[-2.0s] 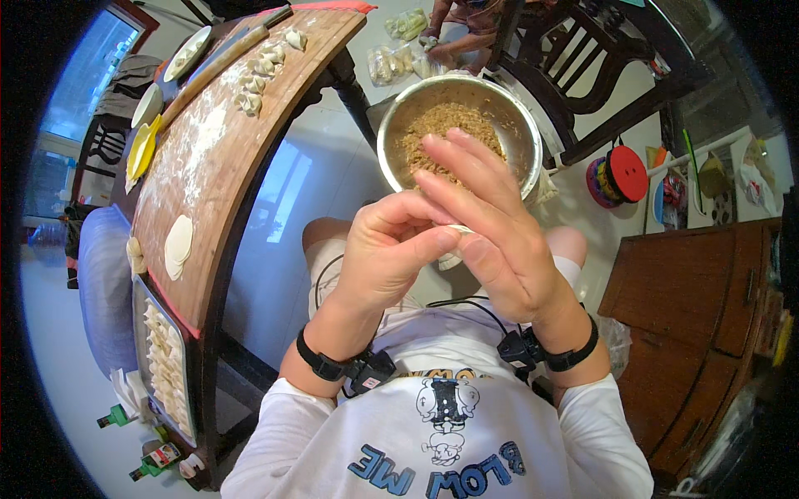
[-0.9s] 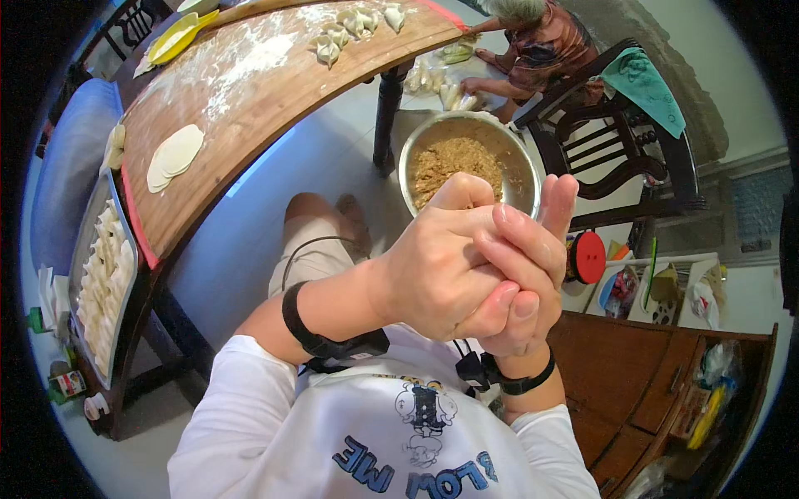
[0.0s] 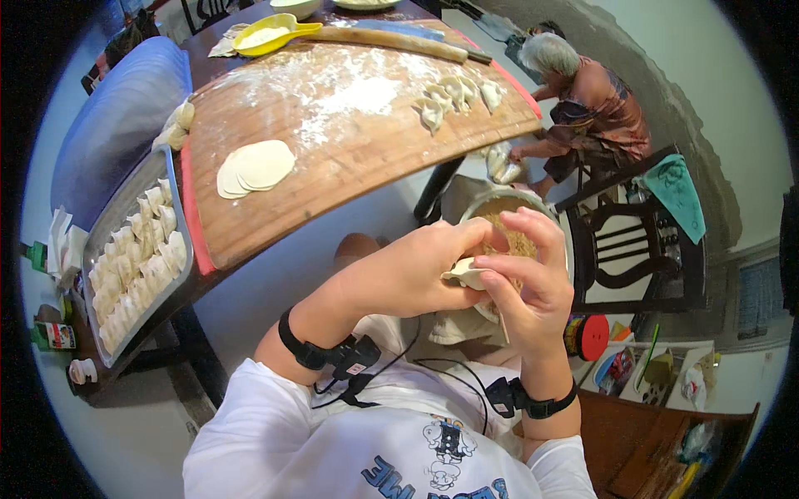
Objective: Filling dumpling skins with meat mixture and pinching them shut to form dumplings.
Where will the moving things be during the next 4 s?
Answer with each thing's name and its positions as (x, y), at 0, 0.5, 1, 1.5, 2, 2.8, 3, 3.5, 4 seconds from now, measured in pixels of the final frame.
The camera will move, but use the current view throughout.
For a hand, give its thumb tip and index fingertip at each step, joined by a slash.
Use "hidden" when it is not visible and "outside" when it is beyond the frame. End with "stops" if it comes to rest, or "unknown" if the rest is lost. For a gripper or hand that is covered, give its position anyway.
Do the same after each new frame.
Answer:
white dumpling: (467, 272) (421, 127) (409, 126) stops
round dumpling skin: hidden (258, 163) (258, 163) (261, 174) (263, 169) (432, 223) (453, 258) (463, 296) (469, 294)
pair of wooden chopsticks: (503, 324) (503, 324) (503, 324) (503, 324) (503, 324) (503, 324) (503, 324) (534, 309) (514, 302)
left hand: (482, 296)/(506, 245) (325, 199)/(313, 145) (259, 200)/(246, 183) (261, 200)/(245, 191) (262, 197)/(241, 180) (430, 230)/(440, 215) (451, 255)/(459, 242) (455, 279)/(463, 277) (460, 280)/(469, 280)
right hand: (482, 279)/(482, 261) (427, 116)/(429, 115) (303, 154)/(297, 141) (269, 157)/(260, 151) (267, 154)/(264, 149) (473, 205)/(464, 190) (535, 294)/(527, 276) (529, 305)/(526, 303) (516, 303)/(514, 298)

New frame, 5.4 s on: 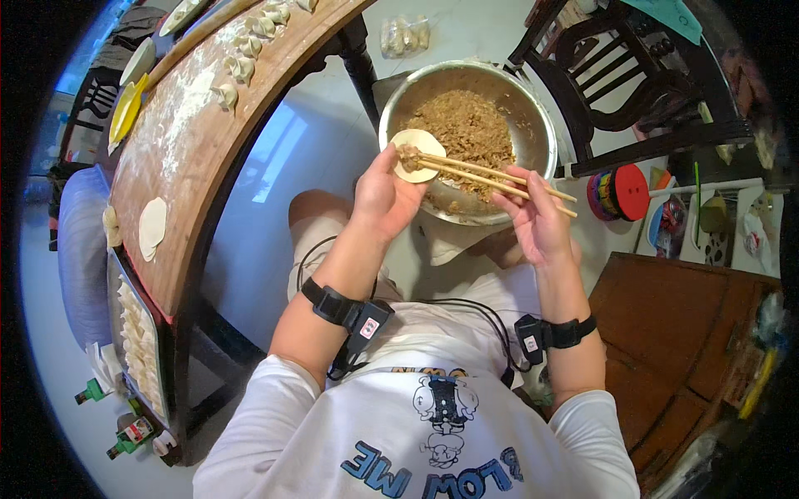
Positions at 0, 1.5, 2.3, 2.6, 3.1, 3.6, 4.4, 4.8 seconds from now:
round dumpling skin: (416, 156) (404, 189) (389, 193) (380, 194) (401, 211) (407, 208) (411, 208) (406, 214)
pair of wooden chopsticks: (493, 180) (489, 202) (494, 216) (485, 212) (476, 219) (435, 253) (440, 256) (429, 265)
left hand: (390, 145)/(417, 135) (381, 175)/(406, 168) (366, 182)/(388, 174) (359, 184)/(378, 176) (382, 200)/(400, 194) (389, 197)/(410, 188) (390, 197)/(413, 188) (386, 202)/(407, 194)
right hand: (536, 174)/(513, 171) (512, 211)/(509, 204) (519, 211)/(504, 208) (518, 207)/(500, 205) (506, 217)/(490, 213) (451, 278)/(444, 261) (456, 269)/(454, 256) (452, 282)/(448, 274)

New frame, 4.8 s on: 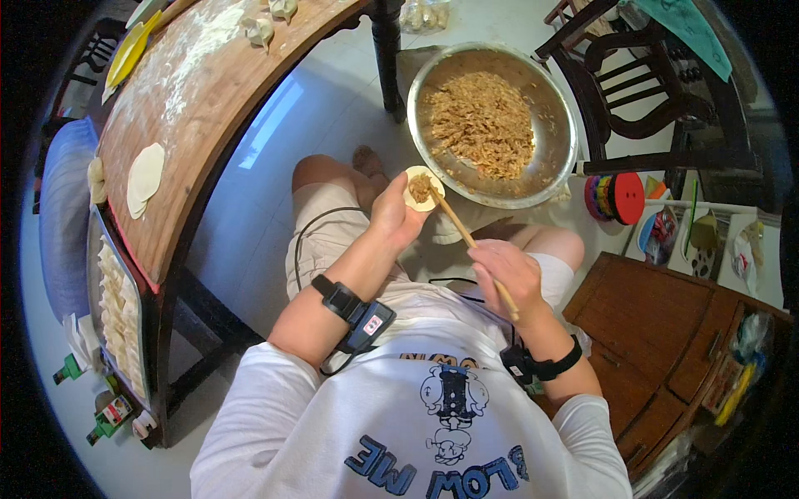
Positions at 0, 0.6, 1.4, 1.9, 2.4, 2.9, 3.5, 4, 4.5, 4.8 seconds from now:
round dumpling skin: (422, 188) (451, 161) (450, 150) (472, 172) (513, 209) (513, 228) (525, 232) (543, 224) (552, 245) (550, 241)
pair of wooden chopsticks: (469, 242) (547, 202) (578, 189) (514, 209) stops
left hand: (402, 174)/(425, 169) (416, 139)/(458, 126) (426, 128)/(461, 122) (449, 139)/(487, 144) (500, 174)/(540, 182) (539, 270)/(561, 213) (559, 274)/(581, 202) (552, 238)/(564, 201) (543, 221)/(557, 207) (537, 222)/(552, 211)
right hand: (475, 262)/(475, 254) (621, 222)/(599, 210) (627, 204)/(609, 195) (529, 212)/(527, 190) (540, 243)/(563, 231) (549, 235)/(572, 228) (564, 242)/(577, 230) (569, 236)/(586, 227) (548, 305)/(622, 164) (550, 275)/(563, 173)

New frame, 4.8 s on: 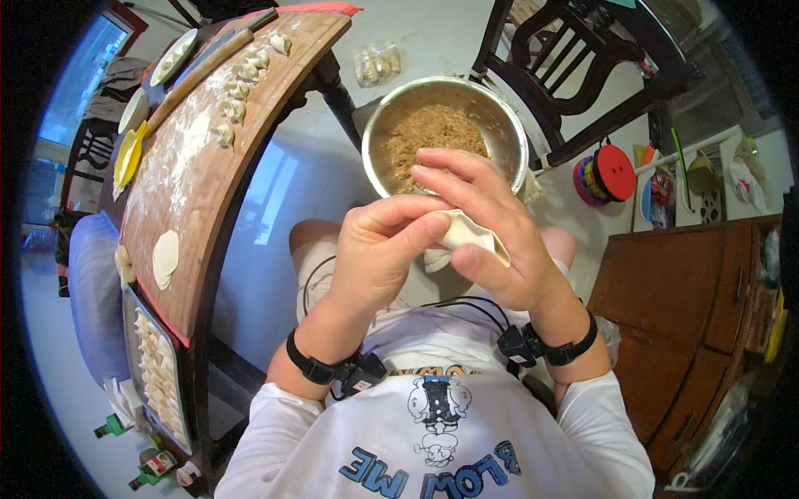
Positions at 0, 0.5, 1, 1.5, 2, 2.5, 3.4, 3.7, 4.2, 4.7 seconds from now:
round dumpling skin: (469, 235) (464, 268) (464, 280) (457, 262) (450, 246) (370, 219) (212, 156) stops
round dumpling skin: (166, 252) (166, 252) (166, 252) (166, 252) (166, 252) (166, 252) (166, 252) (166, 252) (173, 249) (276, 219)
left hand: (435, 221)/(450, 209) (471, 292)/(474, 184) (476, 323)/(461, 274) (460, 283)/(447, 271) (442, 289)/(449, 223) (365, 244)/(346, 173) (171, 267)/(154, 254) (172, 253)/(159, 241) (172, 248)/(167, 247) (280, 206)/(280, 175)
right hand: (440, 259)/(425, 176) (500, 282)/(425, 225) (509, 314)/(414, 255) (434, 338)/(393, 246) (442, 254)/(400, 166) (354, 227)/(335, 207) (213, 141)/(215, 112) (265, 175)/(257, 158) (361, 178)/(354, 168) (504, 179)/(495, 162)

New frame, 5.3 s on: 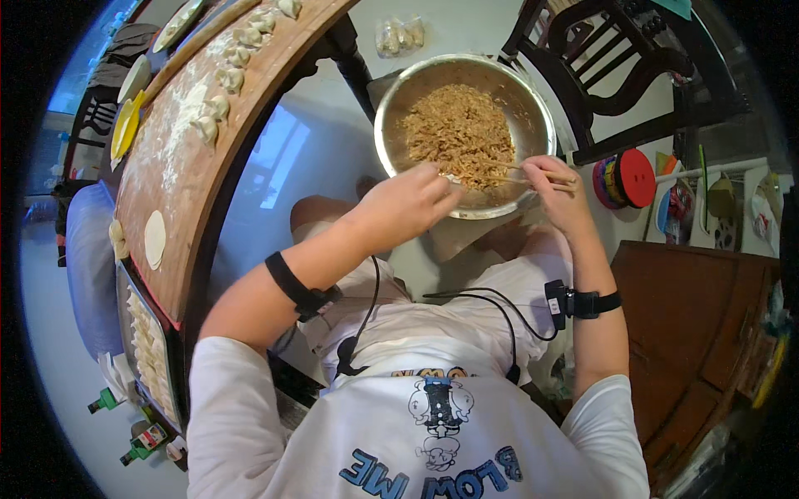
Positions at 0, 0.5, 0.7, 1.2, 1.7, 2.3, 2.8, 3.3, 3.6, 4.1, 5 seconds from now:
round dumpling skin: (449, 180) (443, 196) (437, 187) (423, 163) (436, 155) (421, 165) (428, 179) (430, 172) (444, 157) (431, 169) (419, 186)
pair of wooden chopsticks: (527, 177) (529, 169) (530, 174) (527, 162) (523, 183) (542, 177) (535, 181) (542, 168) (527, 184) (520, 195) (496, 200)
left hand: (426, 207)/(453, 184) (440, 199)/(436, 194) (434, 183)/(438, 176) (405, 151)/(421, 143) (412, 145)/(436, 133) (397, 158)/(420, 148) (406, 171)/(427, 163) (406, 162)/(428, 154) (415, 145)/(446, 136) (403, 157)/(435, 141) (396, 170)/(422, 161)
right hand: (528, 169)/(525, 166) (541, 159)/(529, 162) (549, 163)/(533, 166) (567, 158)/(543, 160) (585, 182)/(560, 180) (587, 171)/(564, 174) (544, 171)/(532, 173) (577, 162)/(558, 165) (589, 183)/(562, 181) (595, 193)/(567, 190) (517, 194)/(519, 188)

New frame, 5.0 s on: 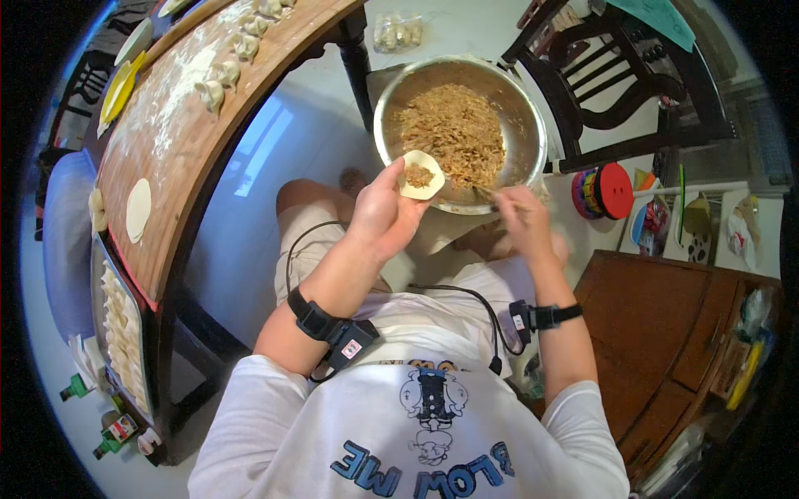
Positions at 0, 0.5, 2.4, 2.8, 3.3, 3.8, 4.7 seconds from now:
round dumpling skin: (419, 176) (459, 215) (511, 278) (492, 275) (482, 313) (381, 278) (243, 223)
left hand: (397, 159)/(422, 153) (428, 179)/(467, 184) (470, 260)/(484, 240) (479, 299)/(486, 258) (522, 354)/(507, 282) (474, 329)/(450, 313) (275, 241)/(256, 193)
right hand: (509, 193)/(510, 188) (494, 242)/(494, 223) (470, 312)/(496, 184) (512, 276)/(468, 214) (563, 342)/(460, 275) (473, 366)/(419, 246) (255, 240)/(219, 217)

